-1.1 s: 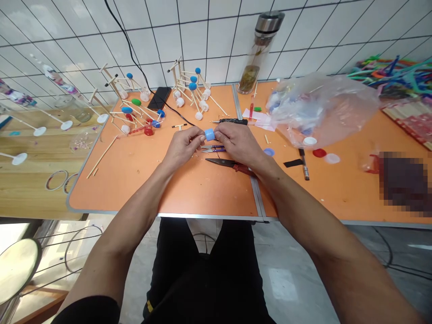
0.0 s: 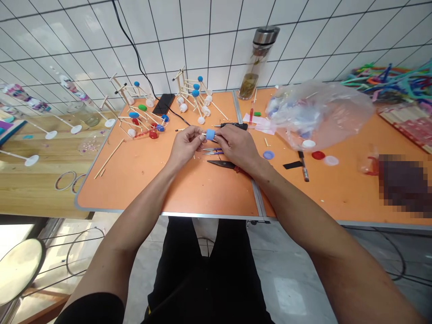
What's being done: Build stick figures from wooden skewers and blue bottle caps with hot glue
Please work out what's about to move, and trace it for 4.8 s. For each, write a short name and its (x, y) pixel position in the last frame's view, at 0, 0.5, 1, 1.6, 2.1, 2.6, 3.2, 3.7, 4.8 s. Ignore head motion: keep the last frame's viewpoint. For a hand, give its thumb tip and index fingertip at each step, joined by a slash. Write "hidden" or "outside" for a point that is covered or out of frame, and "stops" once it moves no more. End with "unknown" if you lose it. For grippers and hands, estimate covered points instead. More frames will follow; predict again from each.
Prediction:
right hand: (215, 136)/(213, 142) (214, 136)/(213, 138) (212, 135)/(210, 139) (207, 142)/(207, 121) (207, 142)/(206, 134) (208, 143)/(205, 135) (210, 135)/(211, 126) (216, 134)/(215, 136) (216, 133)/(218, 138)

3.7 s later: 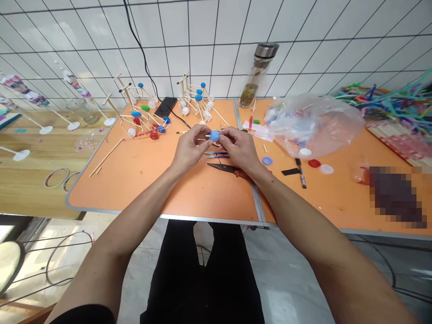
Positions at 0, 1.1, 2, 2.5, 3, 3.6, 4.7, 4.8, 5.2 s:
left hand: (221, 142)/(209, 134) (215, 139)/(212, 136) (219, 147)/(214, 140) (221, 151)/(215, 140) (220, 152)/(214, 142) (222, 151)/(213, 141) (217, 138)/(207, 137) (216, 138)/(207, 137) (211, 135)/(206, 138)
right hand: (218, 137)/(217, 139) (219, 137)/(220, 141) (215, 142)/(218, 146) (209, 146)/(207, 140) (215, 147)/(211, 143) (215, 148)/(214, 145) (216, 138)/(218, 139) stops

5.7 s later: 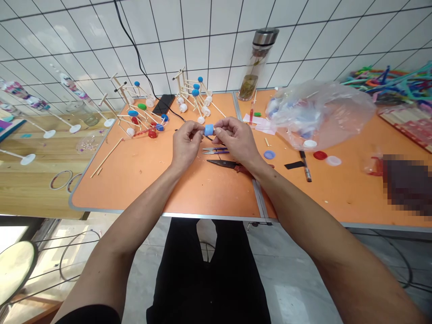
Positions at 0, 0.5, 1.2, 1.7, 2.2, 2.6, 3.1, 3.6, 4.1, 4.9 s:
left hand: (203, 132)/(203, 132) (211, 127)/(204, 130) (206, 125)/(200, 131) (216, 138)/(208, 121) (219, 138)/(210, 133) (219, 139)/(210, 132) (220, 141)/(213, 132) (220, 143)/(214, 137) (220, 141)/(214, 136) (214, 133)/(219, 134)
right hand: (210, 129)/(214, 129) (207, 139)/(206, 128) (210, 128)/(214, 128) (211, 129)/(216, 134) (208, 133)/(214, 137) (208, 140)/(202, 131) (209, 140)/(207, 134) (209, 140)/(209, 137) (208, 141)/(206, 136) (206, 142)/(206, 133)

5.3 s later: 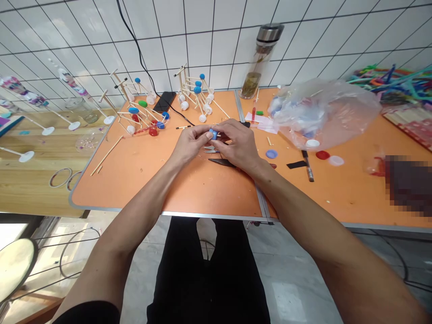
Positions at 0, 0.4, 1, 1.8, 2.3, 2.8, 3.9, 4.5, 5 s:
left hand: (219, 133)/(221, 133) (219, 133)/(220, 133) (221, 133)/(220, 135) (219, 135)/(216, 124) (221, 138)/(217, 129) (221, 137)/(216, 120) (211, 126)/(203, 132) stops
right hand: (211, 138)/(207, 132) (210, 139)/(207, 132) (210, 139)/(209, 134) (215, 131)/(216, 133) (217, 135)/(216, 138) (217, 131)/(221, 135) (212, 135)/(209, 122) (214, 131)/(210, 126) (213, 132)/(211, 127)

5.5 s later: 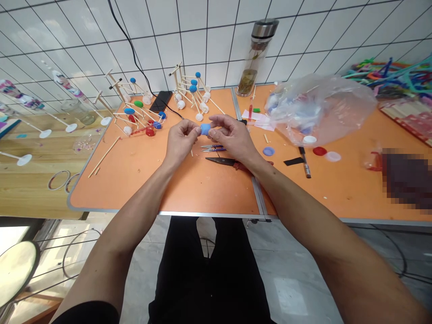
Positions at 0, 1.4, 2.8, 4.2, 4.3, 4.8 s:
forked wooden skewer frame: (192, 150) (192, 150) (182, 143) (195, 131) (195, 130) (194, 127)
left hand: (202, 128)/(198, 132) (202, 127)/(196, 131) (176, 146)/(178, 146) (202, 133)/(199, 136) (204, 134)/(198, 136) (206, 129)/(200, 133)
right hand: (206, 132)/(207, 121) (205, 140)/(204, 124) (211, 139)/(210, 141) (209, 136)/(213, 138) (207, 134)/(212, 137) (202, 129)/(206, 125)

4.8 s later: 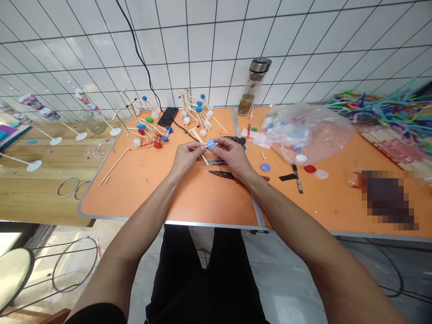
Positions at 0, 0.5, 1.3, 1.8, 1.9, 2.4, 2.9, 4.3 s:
blue bottle-cap wheel on a short skewer axle: (211, 144) (222, 141) (210, 150) (212, 148) (211, 150) (214, 147) (212, 148) (211, 150)
forked wooden skewer frame: (202, 144) (194, 138) (193, 142) (193, 145) (195, 146) (198, 141) (196, 142) (193, 140)
left hand: (212, 147)/(205, 149) (196, 140)/(195, 139) (197, 144)/(185, 140) (195, 151)/(188, 144) (195, 152)/(190, 144) (201, 142)/(197, 143) (199, 137)/(203, 139) (197, 136)/(202, 135)
right hand: (209, 147)/(211, 142) (216, 143)/(223, 140) (208, 148)/(211, 150) (212, 146)/(214, 148) (209, 149)/(213, 150) (212, 145)/(214, 146) (210, 148)/(212, 148) (209, 148)/(213, 151)

